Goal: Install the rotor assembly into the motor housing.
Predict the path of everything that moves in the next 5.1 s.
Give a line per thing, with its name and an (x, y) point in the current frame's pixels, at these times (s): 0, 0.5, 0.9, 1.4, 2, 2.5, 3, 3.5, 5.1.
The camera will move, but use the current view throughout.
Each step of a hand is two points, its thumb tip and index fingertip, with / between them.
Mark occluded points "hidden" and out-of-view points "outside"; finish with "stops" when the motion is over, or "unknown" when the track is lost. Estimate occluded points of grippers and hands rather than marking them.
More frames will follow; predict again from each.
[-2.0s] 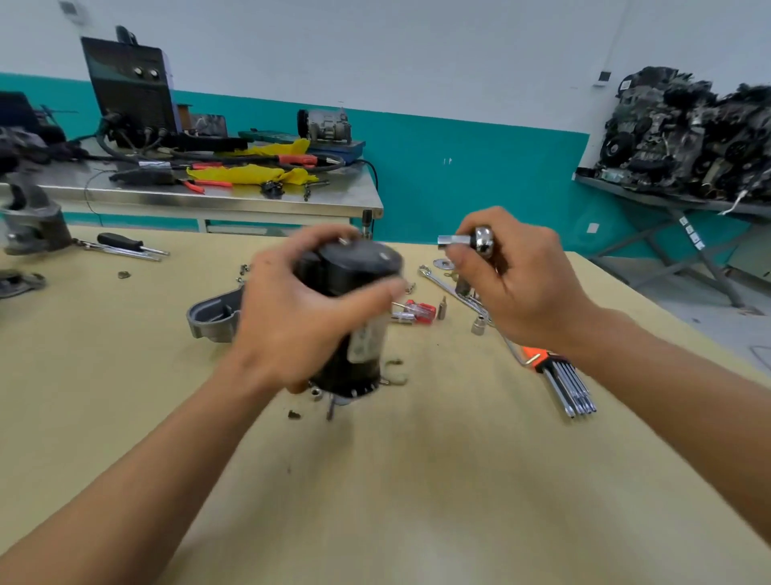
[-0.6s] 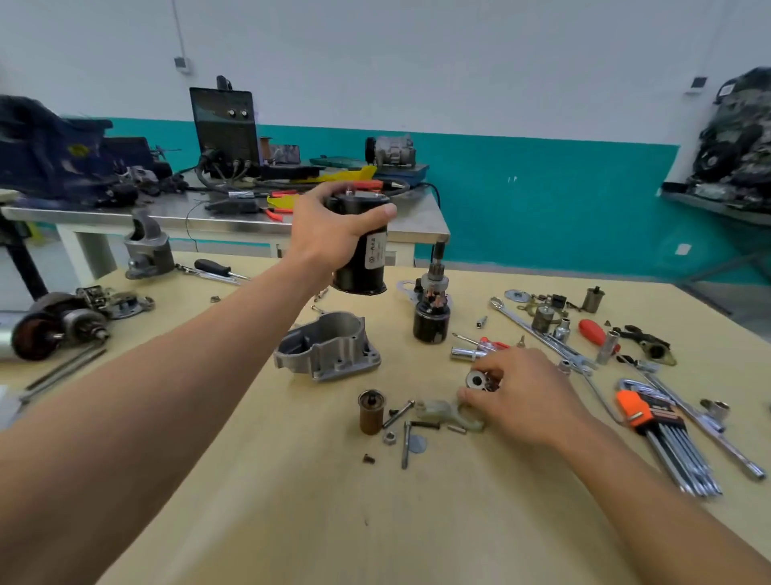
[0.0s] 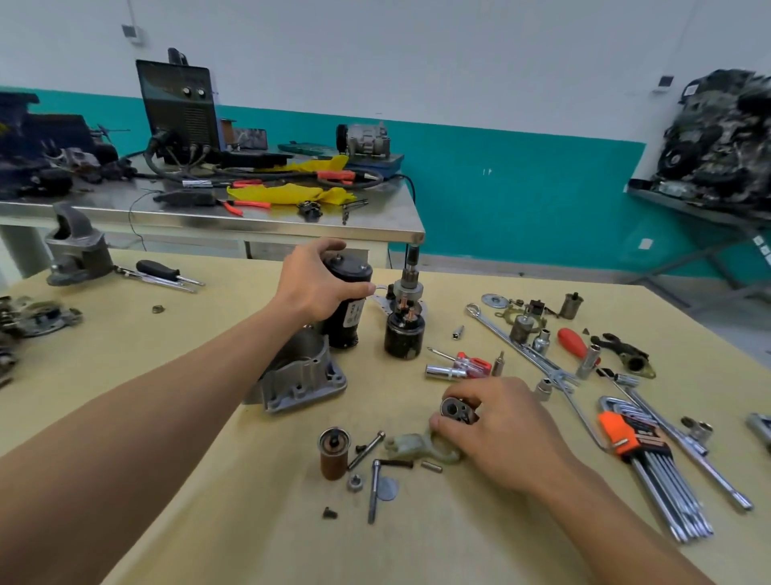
black cylindrical motor housing: (345, 302) (328, 297) (326, 294) (332, 300) stops
red-handled ratchet wrench: (458, 411) (511, 447) stops
rotor drive shaft assembly with mounting plate: (407, 287) (407, 287) (403, 288) (429, 245) (562, 353) (606, 370) (572, 430) (578, 499) (512, 503)
black solenoid with copper terminals: (404, 334) (404, 334) (404, 334) (404, 334) (411, 351) (463, 366) (457, 537) outside (423, 488)
pale plastic fork lever: (419, 446) (381, 477) stops
left hand: (375, 287)/(342, 243) (358, 292)/(344, 244) (338, 295)/(346, 248) (340, 234)/(311, 196) (402, 330)/(404, 324) (502, 361)/(482, 339) (505, 555)/(496, 454) (527, 570)/(526, 487) (464, 519)/(475, 362)
right hand: (425, 411)/(441, 410) (442, 350)/(446, 346) (389, 255)/(420, 244) (446, 203)/(447, 223) (629, 310)/(611, 326) (685, 292)/(656, 322) (639, 309)/(624, 369) (589, 321)/(600, 409) (460, 415)/(445, 415)

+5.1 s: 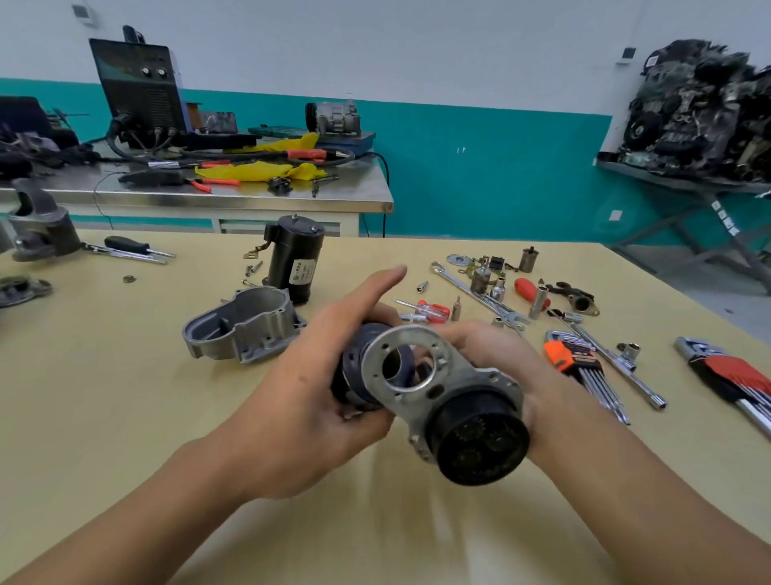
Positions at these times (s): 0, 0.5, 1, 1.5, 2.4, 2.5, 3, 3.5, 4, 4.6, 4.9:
rotor drive shaft assembly with mounting plate: (458, 410) (460, 375) (465, 362) (406, 350) (339, 296) (339, 297) (333, 294) (350, 314) (376, 342) (425, 352) (422, 350)
black solenoid with copper terminals: (359, 367) (339, 354) (362, 380) (288, 340) (215, 296) (215, 296) (211, 293) (235, 306) (269, 323) (312, 356) (309, 357)
pale plastic fork lever: (340, 395) (340, 395) (340, 395) (340, 395) (335, 381) (335, 376) hidden hidden hidden hidden hidden
left hand: (404, 405)/(403, 266) (408, 411)/(371, 247) (443, 404)/(386, 285) (321, 326)/(337, 320) (251, 285)/(264, 281) (251, 284)/(264, 282) (249, 280)/(263, 278) (265, 296)/(281, 298) (285, 309)/(311, 322) (330, 342)/(346, 361) (327, 343)/(344, 361)
right hand: (410, 336)/(395, 336) (444, 284)/(444, 306) (509, 246)/(493, 280) (551, 218)/(483, 265) (332, 410)/(332, 410) (333, 406)/(337, 408) (317, 406)/(316, 397) (289, 427)/(283, 417) (326, 441)/(322, 449) (350, 357)/(339, 374) (354, 363)/(336, 378)

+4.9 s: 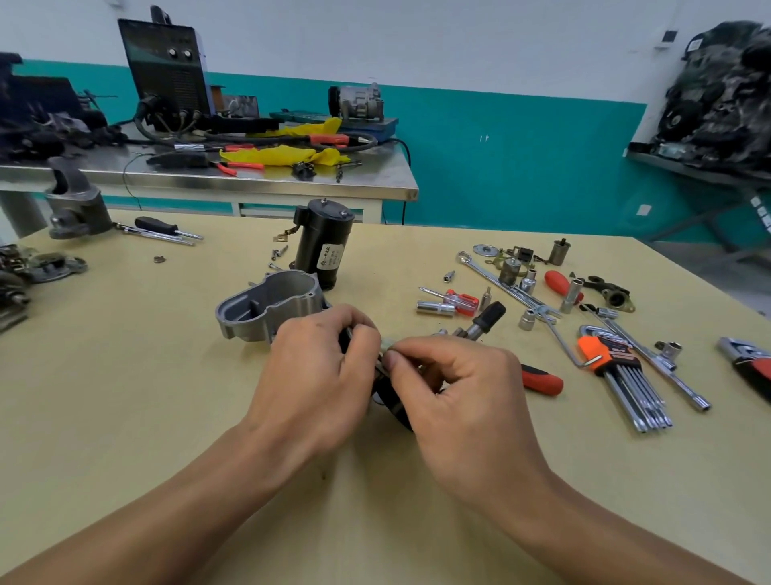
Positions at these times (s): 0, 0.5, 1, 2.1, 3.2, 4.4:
black solenoid with copper terminals: (346, 341) (348, 344) (357, 347) hidden (357, 386) (355, 389)
left hand: (364, 328)/(380, 347) (365, 333)/(381, 348) (371, 323)/(381, 338) (367, 318)/(374, 332) (369, 308)/(371, 333) (361, 317)/(367, 331)
right hand: (392, 350)/(374, 364) (398, 365)/(386, 367) (395, 362)/(385, 363) (379, 380)/(374, 365) (390, 382)/(382, 365) (388, 385)/(378, 358)

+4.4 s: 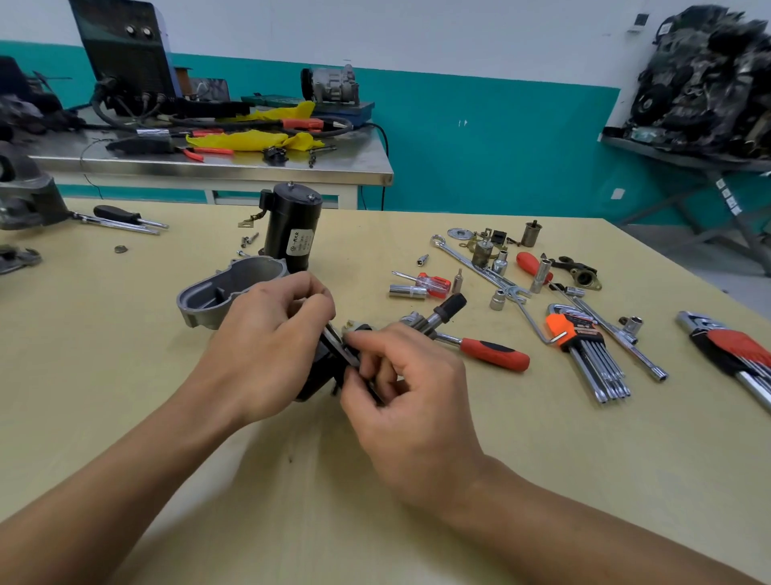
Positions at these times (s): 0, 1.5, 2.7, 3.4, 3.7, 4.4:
black solenoid with copper terminals: (319, 372) (310, 358) (312, 357) (315, 352) (315, 357) (315, 337)
left hand: (323, 298)/(331, 313) (324, 413)/(360, 314) (367, 321)/(358, 319) (334, 305)/(350, 303) (350, 311)/(354, 305) (366, 314)/(363, 310)
right hand: (354, 367)/(342, 339) (363, 356)/(352, 344) (353, 366)/(354, 372) (357, 335)/(337, 331) (350, 338)/(335, 345) (358, 351)/(362, 366)

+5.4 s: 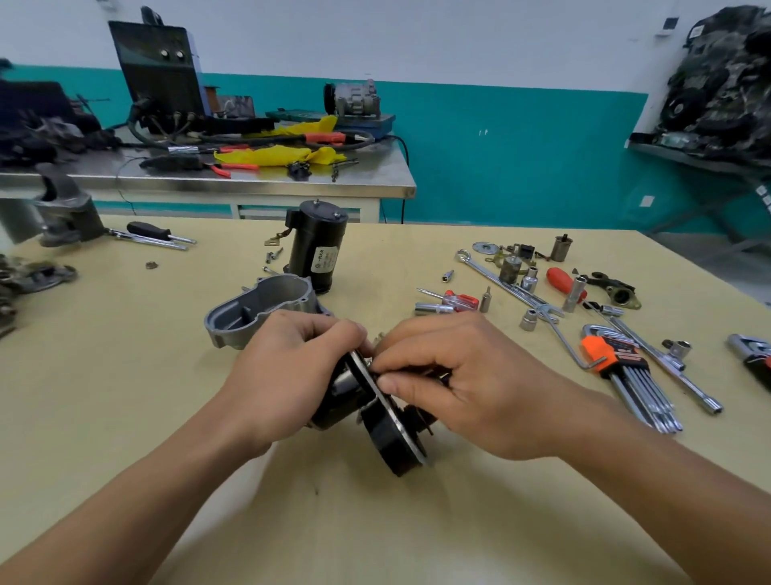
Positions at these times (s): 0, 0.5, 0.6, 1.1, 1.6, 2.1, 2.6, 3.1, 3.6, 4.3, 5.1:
rotor drive shaft assembly with mounting plate: (406, 425) (404, 439) (401, 442) (415, 416) (417, 419) (412, 424) (415, 405) (439, 400) (437, 403) (417, 435) (425, 424)
black solenoid with copper terminals: (340, 393) (338, 403) (336, 401) (350, 405) (347, 409) (344, 410) (348, 408) (357, 414) stops
left hand: (362, 325)/(377, 351) (374, 326)/(381, 359) (370, 328)/(376, 364) (358, 344)/(384, 360) (362, 350)/(384, 360) (364, 357)/(386, 374) (362, 352)/(383, 360) (375, 354)/(393, 355) (383, 367)/(394, 355) (379, 358)/(399, 355) (379, 358)/(394, 358)
right hand: (381, 375)/(367, 375) (382, 379)/(376, 396) (371, 399)/(368, 402) (379, 403)/(372, 391) (391, 401)/(382, 375) (389, 405)/(377, 372) (389, 394)/(371, 387) (391, 401)/(387, 406) (397, 413)/(390, 415) (391, 398)/(403, 416) (393, 397)/(395, 405)

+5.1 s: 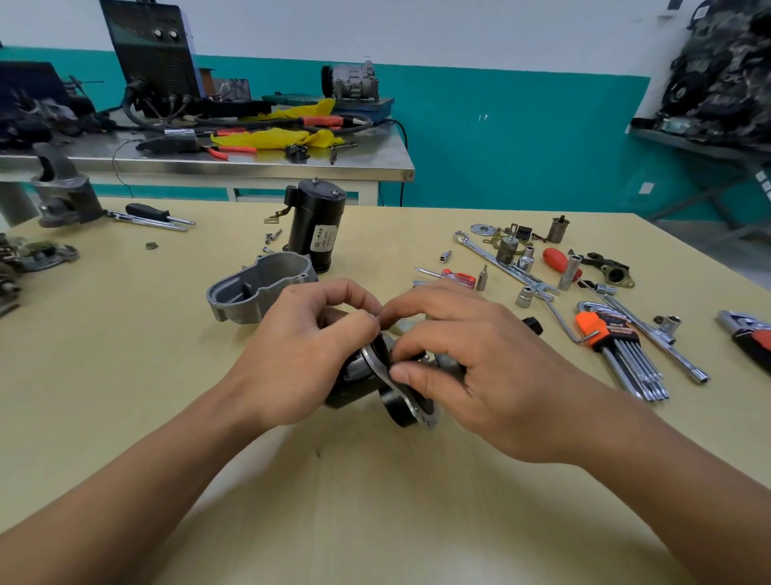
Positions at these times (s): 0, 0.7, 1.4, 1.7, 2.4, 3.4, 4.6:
rotor drive shaft assembly with mounting plate: (422, 386) (421, 387) (406, 400) (394, 293) (334, 246) (355, 254) (409, 365)
black solenoid with copper terminals: (354, 379) (353, 379) (351, 378) (302, 316) (265, 290) (280, 297) (355, 373)
small dark screw: hidden hidden hidden (346, 349) hidden hidden (374, 318)
left hand: (377, 324)/(393, 325) (376, 321)/(392, 325) (378, 321)/(391, 316) (312, 255)/(327, 260) (247, 227)/(260, 224) (267, 240)/(279, 232) (372, 313)/(375, 307)
right hand: (391, 360)/(393, 369) (388, 351)/(393, 364) (381, 341)/(388, 354) (577, 199)/(549, 225) (343, 339)/(343, 347) (363, 339)/(361, 339) (378, 318)/(362, 316)

